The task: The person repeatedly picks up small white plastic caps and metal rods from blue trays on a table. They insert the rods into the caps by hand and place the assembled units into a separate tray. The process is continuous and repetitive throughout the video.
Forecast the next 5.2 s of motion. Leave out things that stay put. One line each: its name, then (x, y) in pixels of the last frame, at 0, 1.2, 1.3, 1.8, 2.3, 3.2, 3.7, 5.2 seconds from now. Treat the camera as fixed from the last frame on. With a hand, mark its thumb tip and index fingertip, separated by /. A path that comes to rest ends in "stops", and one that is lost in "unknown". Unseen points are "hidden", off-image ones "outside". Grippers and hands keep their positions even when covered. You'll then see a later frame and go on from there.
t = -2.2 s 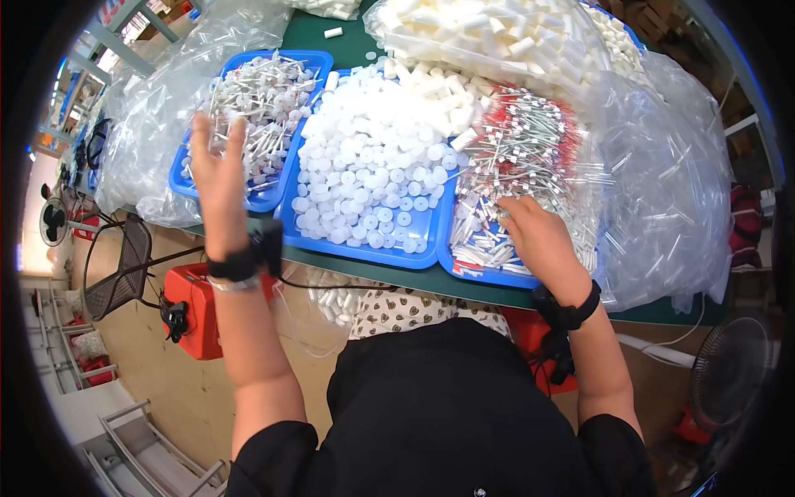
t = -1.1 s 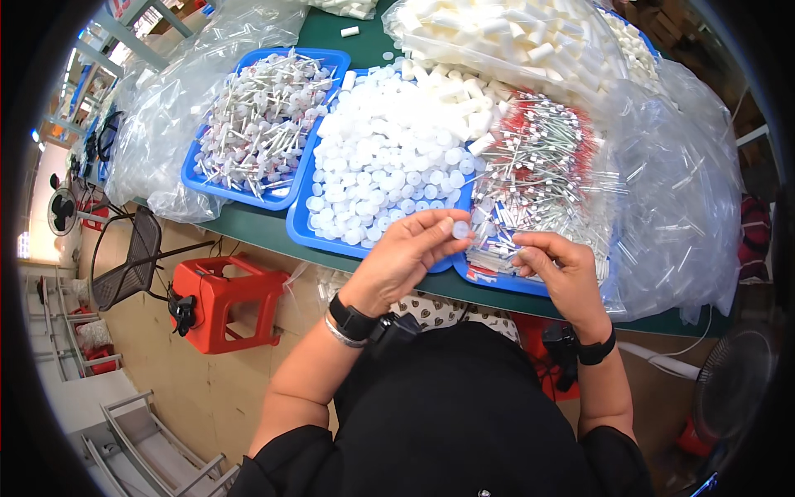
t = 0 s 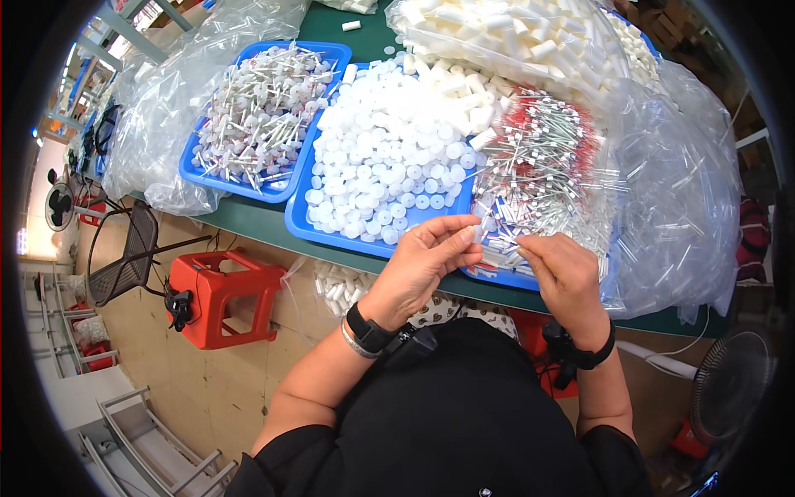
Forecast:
white plastic cap: (478, 232) (471, 218) (464, 216) (478, 221) (477, 222) (493, 240) hidden hidden
thin metal rod: (507, 242) (488, 231) (483, 230) (497, 234) (498, 233) (508, 248) hidden hidden
left hand: (466, 231)/(476, 222) (459, 218)/(477, 219) (453, 212)/(468, 212) (469, 220)/(480, 218) (470, 222)/(483, 217) (486, 241)/(493, 225) (334, 142)/(322, 120) (468, 230)/(481, 222)
right hand: (525, 253)/(527, 242) (547, 245)/(546, 240) (551, 259)/(550, 254) (559, 260)/(559, 260) (540, 249)/(537, 244) (520, 242)/(503, 253) (501, 235)/(509, 223) (518, 249)/(513, 235)

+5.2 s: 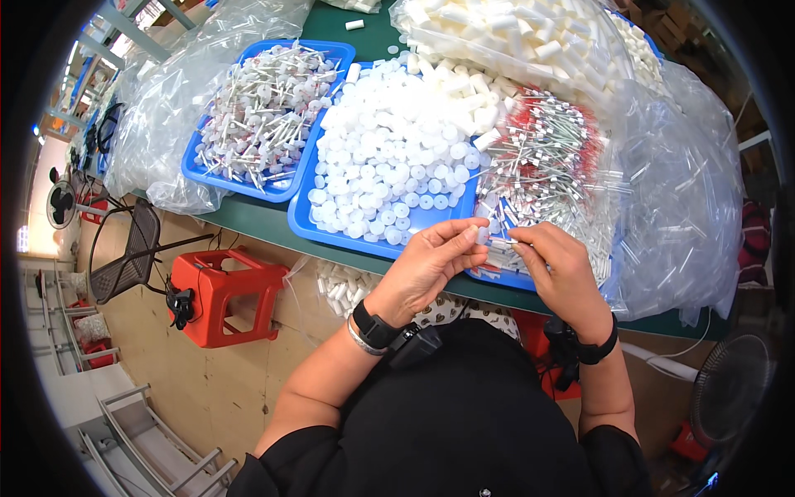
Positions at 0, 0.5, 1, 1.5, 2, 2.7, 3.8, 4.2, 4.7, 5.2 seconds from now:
white plastic cap: (482, 235) (496, 244) (456, 207) (445, 209) (440, 212) (447, 215) (450, 215) (475, 227) (487, 234) (403, 168)
thin metal rod: (504, 241) (504, 247) (475, 219) (465, 221) (460, 223) (466, 226) (470, 227) (498, 238) (505, 245) hidden
left hand: (472, 231)/(484, 223) (483, 245)/(495, 237) (445, 209)/(458, 203) (433, 205)/(446, 205) (427, 208)/(441, 205) (436, 210)/(448, 208) (437, 211)/(450, 210) (464, 223)/(477, 220) (474, 234)/(483, 223) (391, 175)/(396, 157)
right hand: (522, 250)/(517, 236) (512, 256)/(514, 252) (532, 237)/(535, 229) (512, 260)/(514, 241) (594, 260)/(598, 240) (550, 250)/(549, 251) (537, 241)/(543, 236) (532, 254)/(534, 247) (524, 255)/(525, 249) (535, 228)/(526, 219)

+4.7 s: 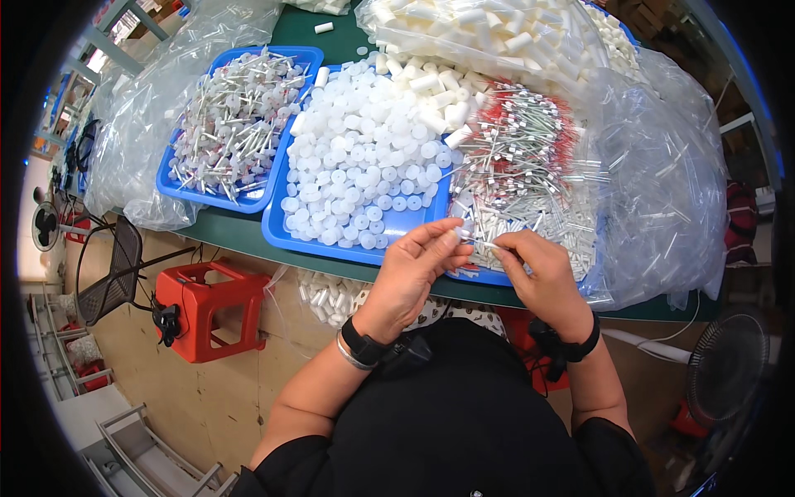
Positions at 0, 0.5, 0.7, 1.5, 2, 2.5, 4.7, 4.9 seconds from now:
white plastic cap: (462, 232) (372, 172) hidden hidden hidden hidden hidden hidden
thin metal rod: hidden hidden hidden hidden (487, 229) (485, 238) (459, 234) (462, 235)
left hand: (449, 233)/(458, 221) (360, 179)/(365, 160) (214, 118)/(199, 108) (413, 235)/(412, 229) (433, 224)/(453, 220) (436, 218)/(457, 219) (428, 219)/(442, 218) (432, 222)/(444, 221)
right hand: (501, 251)/(503, 246) (511, 223)/(502, 215) (498, 238)/(483, 224) (493, 240)/(491, 234) (506, 238)/(507, 231) (505, 243)/(504, 236) (512, 252)/(505, 247) (503, 248)/(506, 244)

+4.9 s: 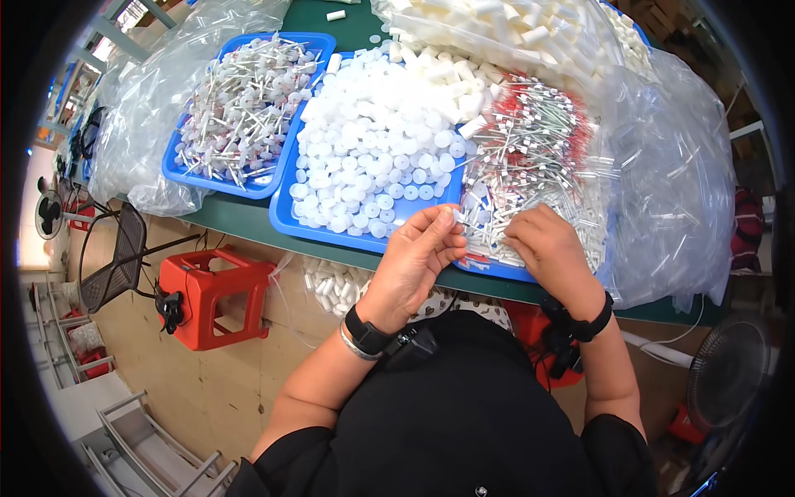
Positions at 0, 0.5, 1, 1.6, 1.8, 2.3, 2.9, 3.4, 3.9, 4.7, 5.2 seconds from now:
white plastic cap: hidden hidden hidden hidden hidden hidden hidden (480, 236) (477, 229) (484, 241) (447, 212)
thin metal rod: hidden hidden hidden hidden hidden hidden (564, 213) (540, 225) (537, 230) (494, 243) (466, 226)
left hand: (444, 212)/(456, 212) (450, 217)/(462, 216) (447, 214)/(459, 216) (455, 229)/(462, 211) (269, 113)/(268, 101) (394, 185)/(394, 165) (424, 199)/(425, 187) (466, 241)/(484, 222) (464, 234)/(481, 218) (476, 243)/(488, 239) (438, 211)/(451, 210)
right hand: (514, 241)/(517, 237) (516, 241)/(521, 235) (516, 240)/(519, 234) (500, 233)/(493, 239) (506, 230)/(499, 222) (505, 237)/(500, 233) (561, 218)/(561, 210) (538, 229)/(539, 222) (534, 233)/(535, 226) (510, 251)/(504, 235) (523, 230)/(517, 224)

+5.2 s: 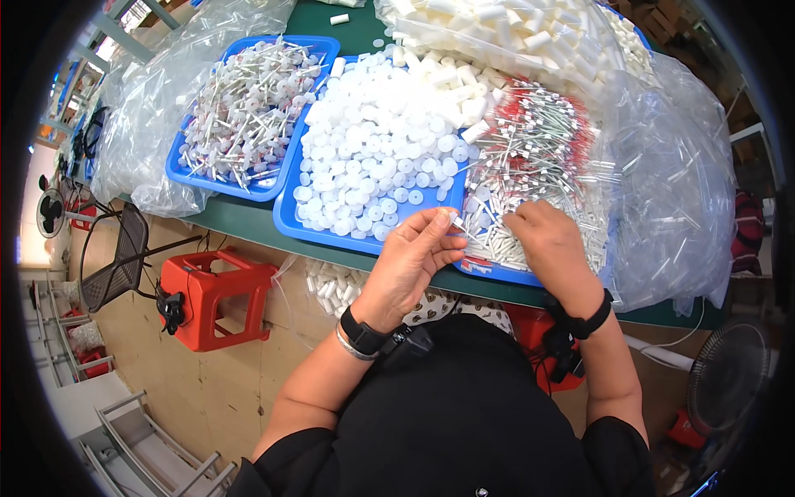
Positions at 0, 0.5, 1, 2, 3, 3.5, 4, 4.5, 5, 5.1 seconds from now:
white plastic cap: (451, 216) (457, 220) (459, 220) (481, 237) hidden hidden hidden hidden hidden hidden
thin metal rod: (470, 230) (475, 231) (478, 230) (495, 244) hidden hidden hidden hidden hidden hidden
white plastic cap: hidden hidden hidden hidden hidden (446, 211) (462, 226) (478, 242) (483, 240) (473, 225)
thin metal rod: hidden hidden hidden hidden (516, 228) (513, 234) (497, 241) (494, 245) (492, 244) (488, 236)
left hand: (441, 215)/(455, 214) (446, 216)/(459, 214) (447, 218)/(460, 216) (476, 244)/(483, 228) (416, 212)/(421, 192) (432, 209)/(440, 208) (448, 224)/(467, 226) (469, 236)/(480, 232) (473, 242)/(485, 238) (460, 229)/(471, 224)
right hand: (525, 234)/(520, 228) (523, 229)/(525, 224) (514, 246)/(516, 238) (504, 242)/(494, 256) (518, 236)/(523, 226) (519, 241)/(524, 233) (510, 249)/(515, 241) (510, 251)/(513, 245) (499, 255)/(498, 248) (502, 246)/(502, 239)

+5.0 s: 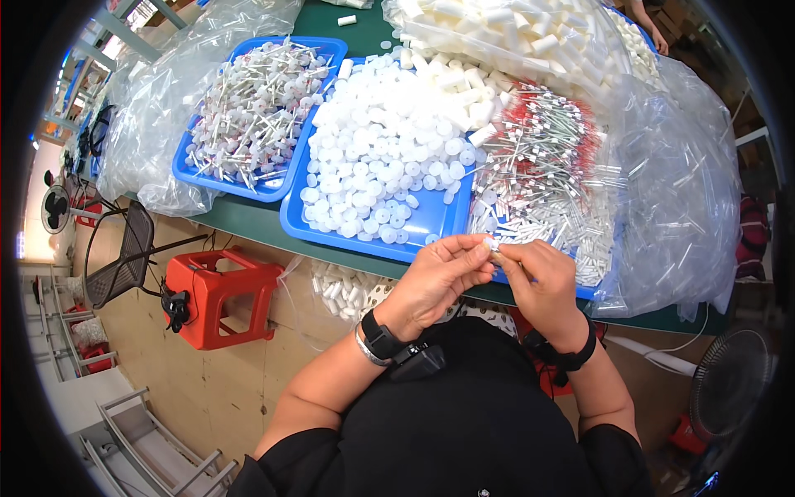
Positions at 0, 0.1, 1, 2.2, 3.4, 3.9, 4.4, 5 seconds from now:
white plastic cap: (489, 244) (479, 229) (458, 218) hidden hidden hidden hidden hidden
thin metal rod: (498, 247) (494, 240) (480, 229) hidden hidden hidden hidden hidden
white plastic cap: hidden hidden hidden hidden (466, 229) (480, 234) (491, 243) (451, 214)
thin metal rod: hidden hidden hidden hidden (513, 229) (498, 242) (500, 247) (472, 227)
left hand: (479, 246)/(491, 241) (467, 233)/(477, 228) (446, 217)/(458, 212) (277, 126)/(280, 115) (459, 225)/(467, 220) (464, 229)/(484, 233) (477, 242)/(493, 240) (442, 215)/(456, 211)
right hand: (504, 259)/(504, 251) (508, 250)/(508, 242) (510, 250)/(515, 244) (532, 221)/(533, 209) (529, 232)/(527, 221) (515, 255)/(513, 243) (509, 263)/(510, 250) (524, 245)/(516, 237)

